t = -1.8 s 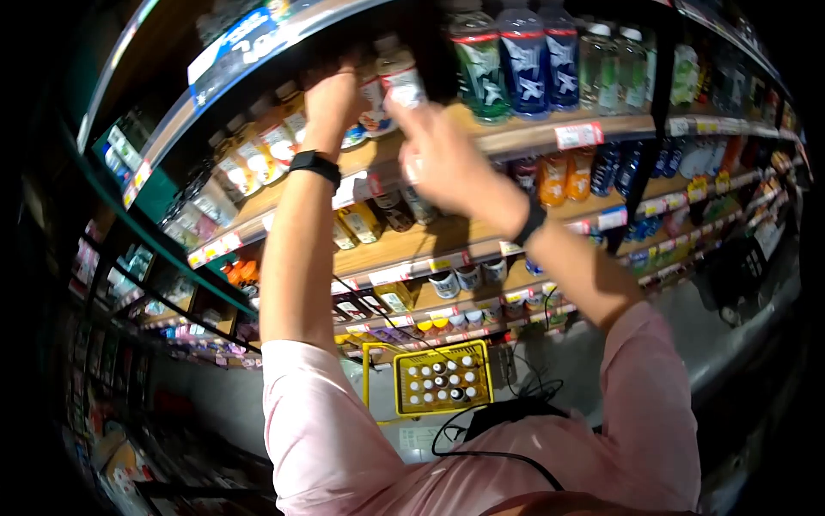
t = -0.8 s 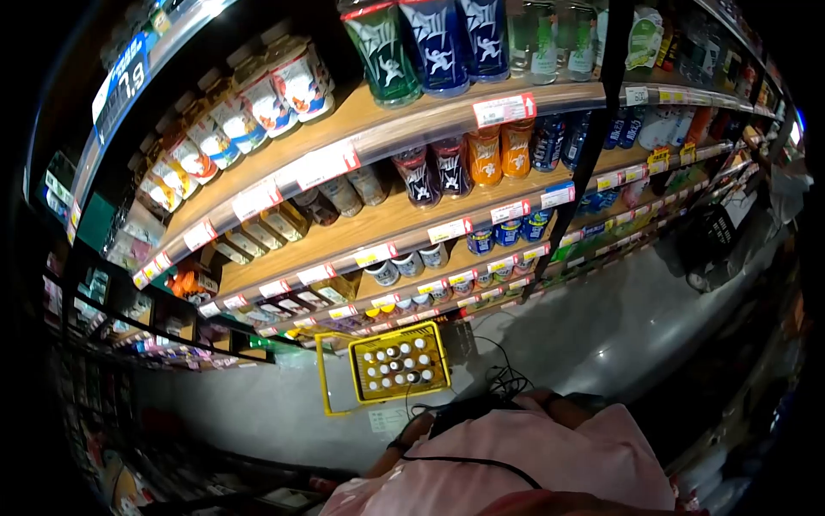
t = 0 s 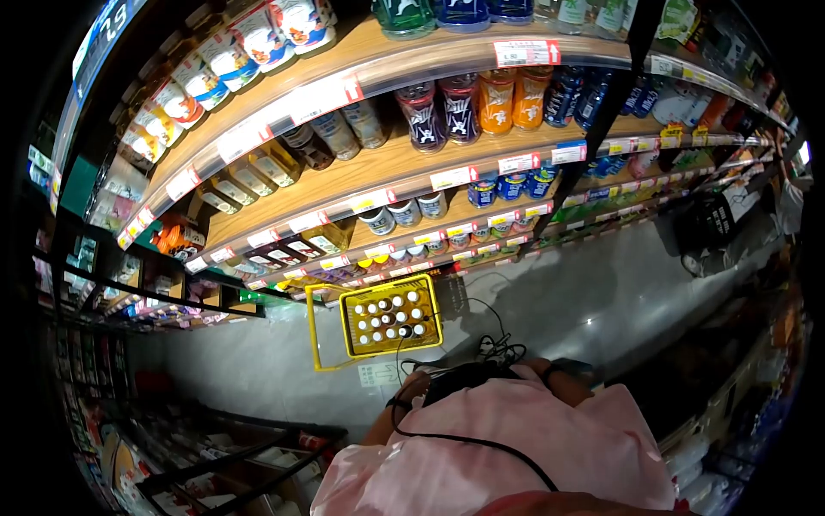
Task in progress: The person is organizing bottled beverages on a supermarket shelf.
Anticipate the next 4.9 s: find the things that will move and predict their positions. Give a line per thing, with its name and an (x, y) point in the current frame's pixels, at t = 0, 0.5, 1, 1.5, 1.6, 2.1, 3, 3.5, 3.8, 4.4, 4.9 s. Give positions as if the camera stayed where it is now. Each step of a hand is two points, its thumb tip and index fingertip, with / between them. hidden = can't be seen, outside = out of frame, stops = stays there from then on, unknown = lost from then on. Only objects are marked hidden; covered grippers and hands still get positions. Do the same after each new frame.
jasmine oolong tea bottle with pale blue label: (365, 124) (365, 124) (365, 124) (365, 124) (365, 124) (366, 120) (380, 296) (442, 271) (438, 280) (380, 137) (364, 123)
left hand: (430, 369)/(430, 371) (423, 378)/(423, 380) (423, 373)/(426, 377) (410, 384)/(412, 384) (407, 386)/(410, 384) (393, 410)/(393, 403) (341, 265)/(343, 231) (392, 189)/(415, 200) (404, 211)/(418, 216) (373, 328)/(382, 333) (384, 391)/(387, 386)
right hand: (512, 364)/(511, 363) (511, 363)/(510, 362) (509, 363)/(507, 362) (498, 286)/(504, 286) (466, 222)/(469, 220) (347, 117)/(368, 87) (392, 329)/(393, 259) (461, 301)/(456, 251) (457, 304)/(447, 255) (374, 154)/(384, 128) (363, 121)/(371, 90)

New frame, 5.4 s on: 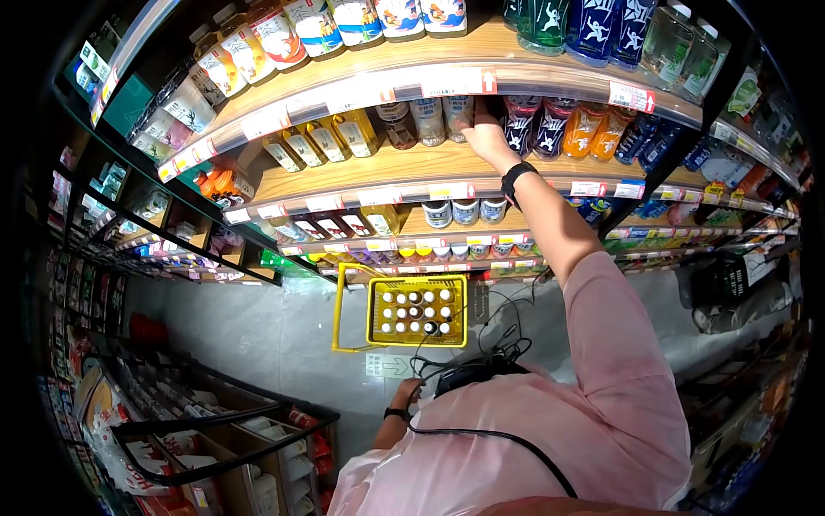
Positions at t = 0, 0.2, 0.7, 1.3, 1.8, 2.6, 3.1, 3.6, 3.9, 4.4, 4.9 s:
jasmine oolong tea bottle with pale blue label: (428, 121) (428, 121) (428, 121) (428, 121) (433, 119) (464, 215) (492, 238) (502, 235) (501, 233) (435, 166) (433, 124)
left hand: (422, 379)/(424, 382) (417, 375)/(419, 383) (416, 364)/(415, 363) (444, 148)/(431, 111) (427, 91)/(417, 78) (481, 120)/(449, 102) (495, 139)/(494, 137) (505, 130)/(503, 126) (506, 142)/(503, 134) (396, 162)/(381, 145) (419, 101)/(410, 103)
right hand: (457, 121)/(474, 88) (457, 121)/(473, 95) (471, 169)/(476, 137) (538, 373)/(535, 376) (543, 378)/(542, 376) (579, 273)/(554, 238) (554, 322)/(520, 273) (555, 329)/(526, 270) (546, 321)/(532, 267) (551, 297)/(547, 280) (543, 381)/(541, 379)

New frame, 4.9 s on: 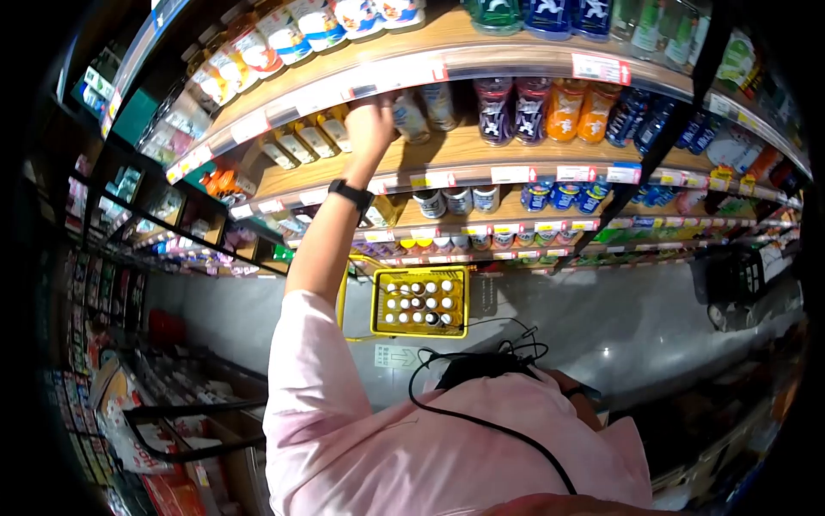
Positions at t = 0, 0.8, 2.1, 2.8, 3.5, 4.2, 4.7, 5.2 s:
dark oolong tea bottle with black and white label: (369, 111) (369, 111) (332, 128) (312, 143) (361, 296) (535, 283) (537, 311) (410, 305)
left hand: (387, 95)/(380, 98) (401, 65)/(398, 64) (358, 88)/(355, 81) (332, 144)/(317, 127) (314, 171)/(344, 195) (537, 316)/(513, 264) (535, 328)/(518, 268) (409, 295)/(392, 258)
right hand: (538, 375)/(537, 374) (534, 380)/(533, 377) (533, 377)/(535, 372) (564, 334)/(565, 335) (464, 292)/(450, 250) (542, 340)/(534, 296) (541, 368)/(530, 332) (461, 332)/(453, 297)

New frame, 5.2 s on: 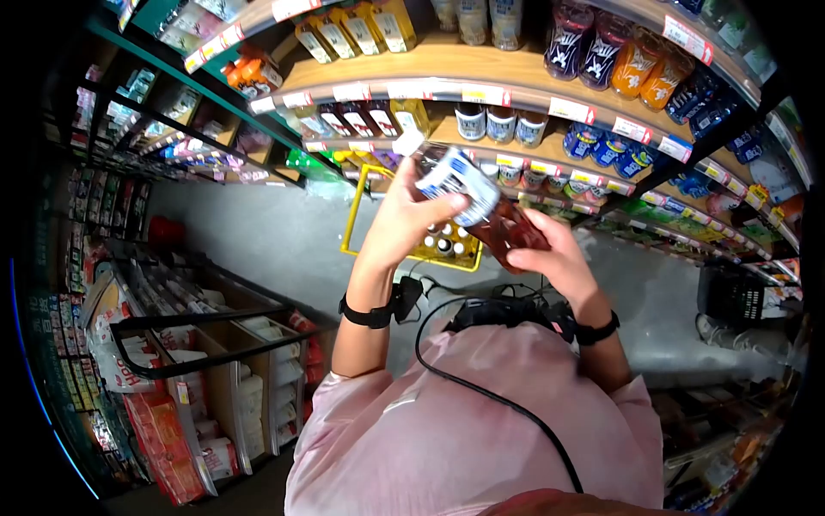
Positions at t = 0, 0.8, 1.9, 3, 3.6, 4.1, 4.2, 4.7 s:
dark oolong tea bottle with black and white label: (477, 201) (426, 23) (432, 17) (436, 16) (451, 23) stops
left hand: (467, 195)/(448, 152) (433, 12)/(416, 6) (445, 8)/outside (450, 12)/outside outside stops
right hand: (512, 253)/(504, 213) (511, 219)/(499, 207) (481, 14)/outside (485, 17)/outside (492, 19)/outside (498, 24)/(522, 7) stops

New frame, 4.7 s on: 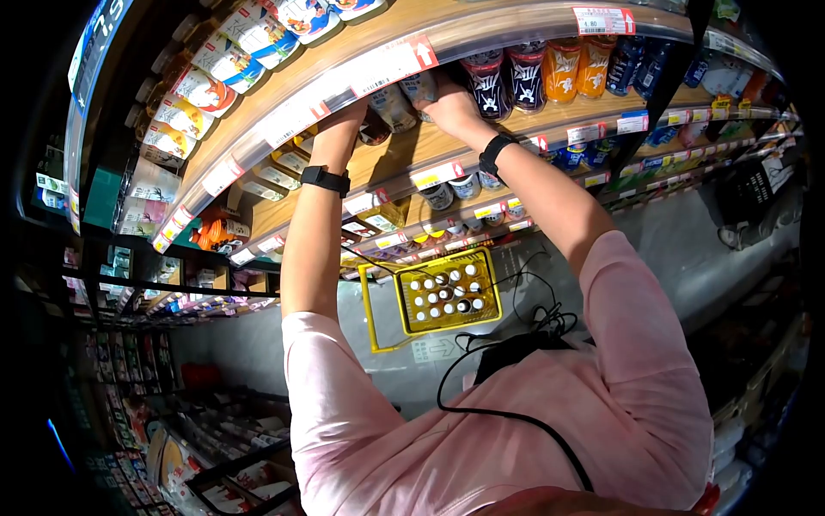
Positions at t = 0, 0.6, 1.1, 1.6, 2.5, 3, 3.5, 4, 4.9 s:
left hand: (360, 79)/(358, 67) (358, 81)/(355, 72) (367, 73)/(362, 66) (473, 311)/(472, 320) (440, 404)/(444, 402) (410, 437)/(412, 445) (411, 442)/(414, 449) (413, 433)/(416, 441) (430, 383)/(429, 392)
right hand: (417, 98)/(430, 74) (421, 103)/(436, 91) (420, 102)/(436, 106) (582, 286)/(560, 284) (526, 395)/(536, 383) (482, 413)/(493, 395) (480, 414)/(490, 397) (496, 401)/(503, 385) (514, 384)/(519, 372)

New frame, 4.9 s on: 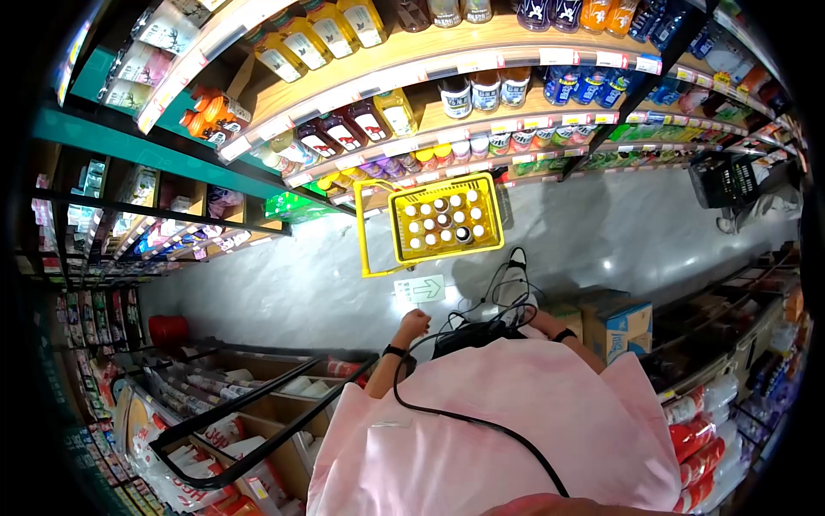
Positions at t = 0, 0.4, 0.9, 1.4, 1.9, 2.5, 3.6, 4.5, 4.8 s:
yellow tea bottle with green neck band and white cap: (472, 195) (472, 195) (472, 195) (472, 195) (472, 196) (460, 213) (356, 324) (352, 39) (357, 26)
left hand: (433, 305)/(431, 317) (415, 328)/(416, 339) (421, 342)/(421, 347) (418, 366)/(419, 371) (437, 402)/(439, 407) (363, 336)/(363, 339) (325, 330)/(336, 293) (350, 48)/(326, 26) (359, 28)/(339, 18)
right hand: (519, 313)/(523, 303) (517, 321)/(513, 314) (510, 321)/(516, 308) (496, 241)/(501, 234) (471, 197)/(470, 184) (458, 210)/(469, 200) (398, 390)/(396, 337) (387, 59)/(396, 31) (382, 46)/(392, 25)

